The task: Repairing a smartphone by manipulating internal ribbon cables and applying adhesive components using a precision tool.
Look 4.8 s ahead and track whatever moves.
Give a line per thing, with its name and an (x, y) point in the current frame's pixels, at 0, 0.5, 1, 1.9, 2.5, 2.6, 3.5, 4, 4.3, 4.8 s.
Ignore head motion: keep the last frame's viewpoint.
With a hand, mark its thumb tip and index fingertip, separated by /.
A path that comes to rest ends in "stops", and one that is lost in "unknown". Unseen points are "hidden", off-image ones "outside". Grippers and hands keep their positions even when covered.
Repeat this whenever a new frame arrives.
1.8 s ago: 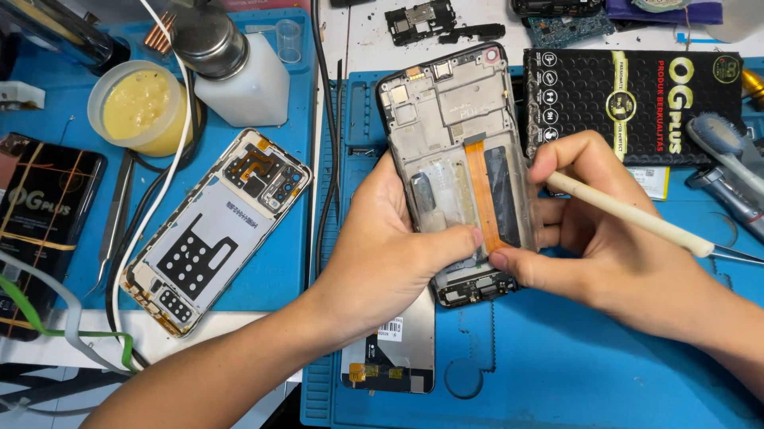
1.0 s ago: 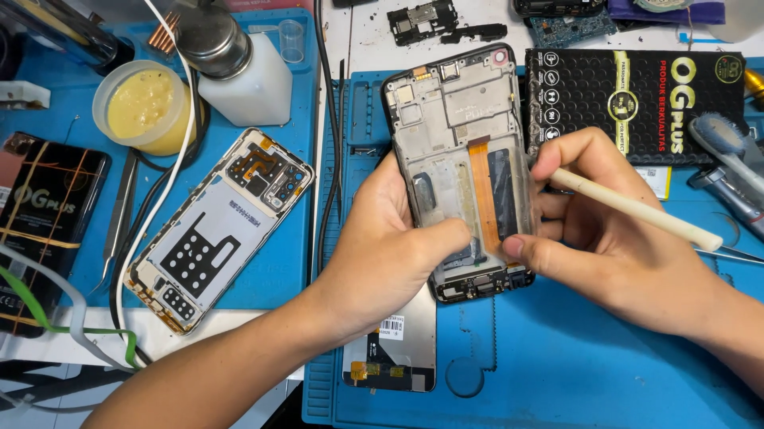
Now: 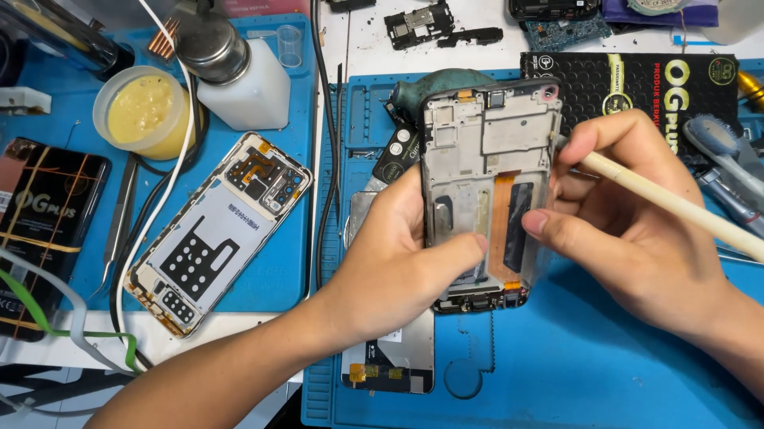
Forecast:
white-handled precision craft knife: (664, 199) (668, 213) (668, 204) (640, 297) (608, 308) (607, 307) (618, 266) (613, 263) (616, 259) (625, 250)
left hand: (490, 233)/(499, 169) (495, 215)/(492, 162) (473, 191)/(493, 154) (455, 174)/(490, 163) (454, 172)/(488, 164) (456, 172)/(490, 160) (480, 215)/(483, 156) stops
right hand: (532, 217)/(570, 164) (528, 230)/(564, 178) (532, 220)/(565, 173) (565, 245)/(562, 231) (532, 247)/(533, 254) (531, 246)/(530, 254) (526, 232)/(520, 224) (524, 231)/(518, 224) (526, 232)/(517, 222) (531, 232)/(520, 220)

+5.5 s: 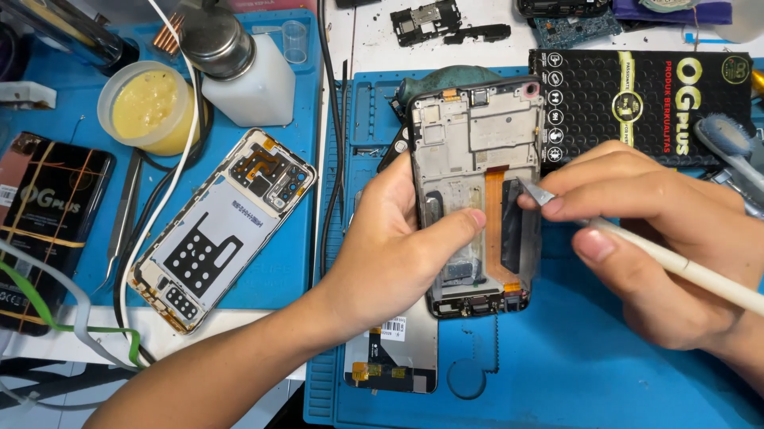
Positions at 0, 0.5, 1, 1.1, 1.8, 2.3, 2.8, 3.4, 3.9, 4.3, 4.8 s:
gray smartphone midframe with orange ribbon cable: (476, 197) (473, 194) (469, 190) (469, 190) (474, 187) (475, 185) (479, 179) (496, 169) (497, 170) (494, 173) (494, 178)
white-handled precision craft knife: (657, 254) (658, 246) (606, 219) (598, 227) (603, 221) (607, 222) (620, 222) (687, 246) (669, 234) (671, 218) (667, 223)
left hand: (482, 210)/(487, 154) (478, 204)/(481, 147) (479, 202)/(476, 143) (477, 201)/(478, 140) (457, 217)/(481, 155) (440, 227)/(475, 171) (430, 219)/(473, 172) (501, 220)/(494, 159) (506, 231)/(492, 155) (494, 217)/(488, 155) (492, 213)/(493, 157)
right hand: (591, 236)/(553, 206) (573, 206)/(583, 210) (503, 266)/(572, 185) (502, 271)/(564, 190) (509, 250)/(569, 184) (514, 245)/(563, 187) (528, 227)/(572, 188) (554, 246)/(664, 226) (548, 225)/(648, 191) (554, 201)/(653, 168) (554, 197)/(646, 179)

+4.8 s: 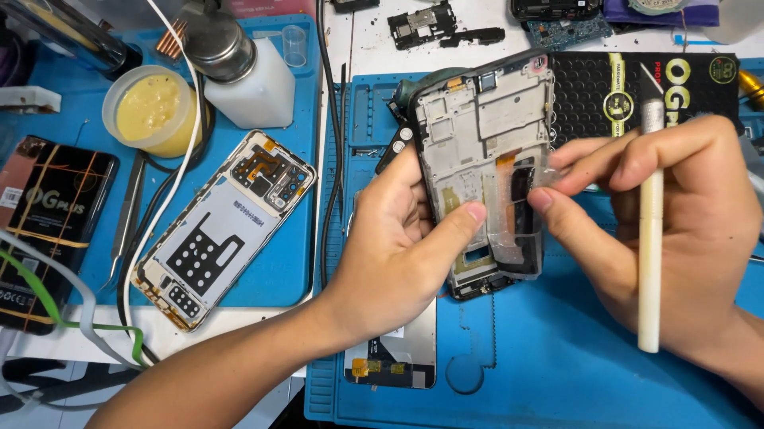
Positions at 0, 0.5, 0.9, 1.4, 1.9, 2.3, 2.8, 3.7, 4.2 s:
gray smartphone midframe with orange ribbon cable: (485, 174) (477, 184) (476, 185) (475, 189) stops
white-handled precision craft knife: (651, 214) (633, 226) (632, 232) (630, 235) (628, 237) (624, 238) (624, 240) (672, 253) (652, 254)
left hand: (483, 207)/(484, 154) (494, 208)/(479, 158) (489, 197)/(485, 156) (474, 184)/(482, 153) (486, 195)/(485, 155) (478, 194)/(482, 158) (484, 194)/(485, 162) (483, 207)/(488, 163) (490, 225)/(483, 165)
right hand: (544, 192)/(629, 172) (532, 217)/(606, 198) (530, 222)/(603, 208) (529, 225)/(600, 209) (529, 228)/(601, 212) (528, 230)/(593, 214) (527, 233)/(592, 218) (589, 221)/(620, 191) (593, 248)/(592, 223)

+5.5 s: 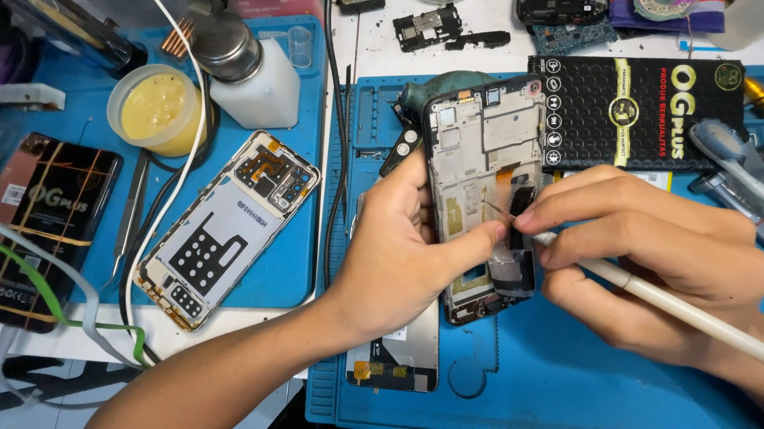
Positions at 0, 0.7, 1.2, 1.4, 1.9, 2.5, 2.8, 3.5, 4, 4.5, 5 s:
white-handled precision craft knife: (630, 284) (630, 280) (630, 283) (632, 283) (631, 280) (632, 284) (632, 286) (632, 281) (636, 275) (638, 270) (632, 275)
right hand: (538, 241)/(543, 263) (541, 242)/(546, 258) (544, 236)/(549, 263) (542, 235)/(550, 260) (545, 239)/(553, 265) (549, 240)/(553, 268) (543, 236)/(556, 265) (544, 238)/(562, 274) (547, 240)/(569, 267) (549, 233)/(574, 262) (545, 235)/(565, 268)

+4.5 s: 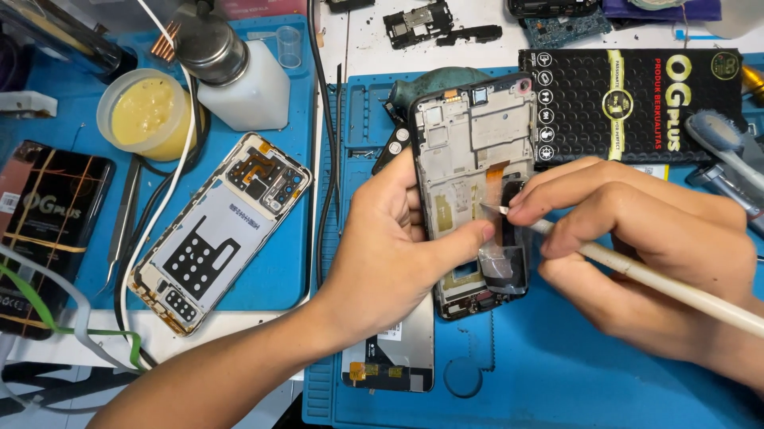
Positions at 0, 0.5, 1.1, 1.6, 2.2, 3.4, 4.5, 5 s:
white-handled precision craft knife: (627, 267) (620, 272) (623, 270) (628, 274) (619, 281) (577, 326) (586, 322) (640, 284)
left hand: (493, 231)/(480, 157) (491, 228)/(481, 161) (495, 229)/(483, 162) (494, 228)/(482, 162) (493, 224)/(481, 161) (466, 188)/(470, 151) stops
right hand: (537, 231)/(562, 259) (533, 232)/(553, 266) (539, 229)/(560, 264) (546, 235)/(553, 254) (528, 239)/(544, 257) (507, 293)/(525, 284) (517, 297)/(533, 287) (554, 245)/(542, 220)

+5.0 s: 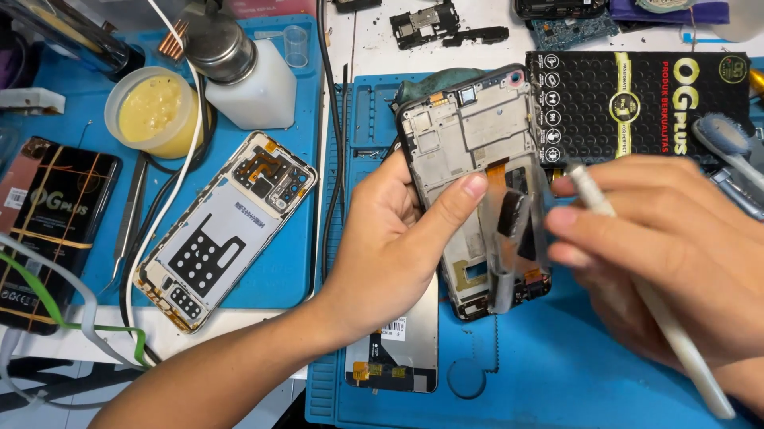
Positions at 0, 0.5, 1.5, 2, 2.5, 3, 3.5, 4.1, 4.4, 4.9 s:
gray smartphone midframe with orange ribbon cable: (477, 191) (490, 189) (494, 191) (484, 186) (479, 178) (474, 186) (475, 185) (487, 167) stops
white-handled precision craft knife: (647, 286) (621, 272) (619, 258) (625, 243) (603, 209) (595, 218) (597, 223) (619, 219) (620, 233) (623, 230)
left hand: (477, 185)/(484, 146) (493, 206)/(493, 156) (502, 232)/(491, 167) (492, 220)/(478, 157) (488, 214)/(476, 147) (483, 198)/(475, 155) (481, 195)/(473, 148) (497, 240)/(469, 128) (503, 238)/(474, 133) (499, 223)/(485, 144)
right hand: (561, 246)/(549, 221) (532, 225)/(571, 210) (541, 219)/(574, 198) (520, 244)/(584, 196) (502, 252)/(569, 153) (503, 255)/(551, 156) (516, 251)/(548, 157) (528, 224)/(571, 150) (529, 232)/(572, 162) (527, 228)/(571, 161)

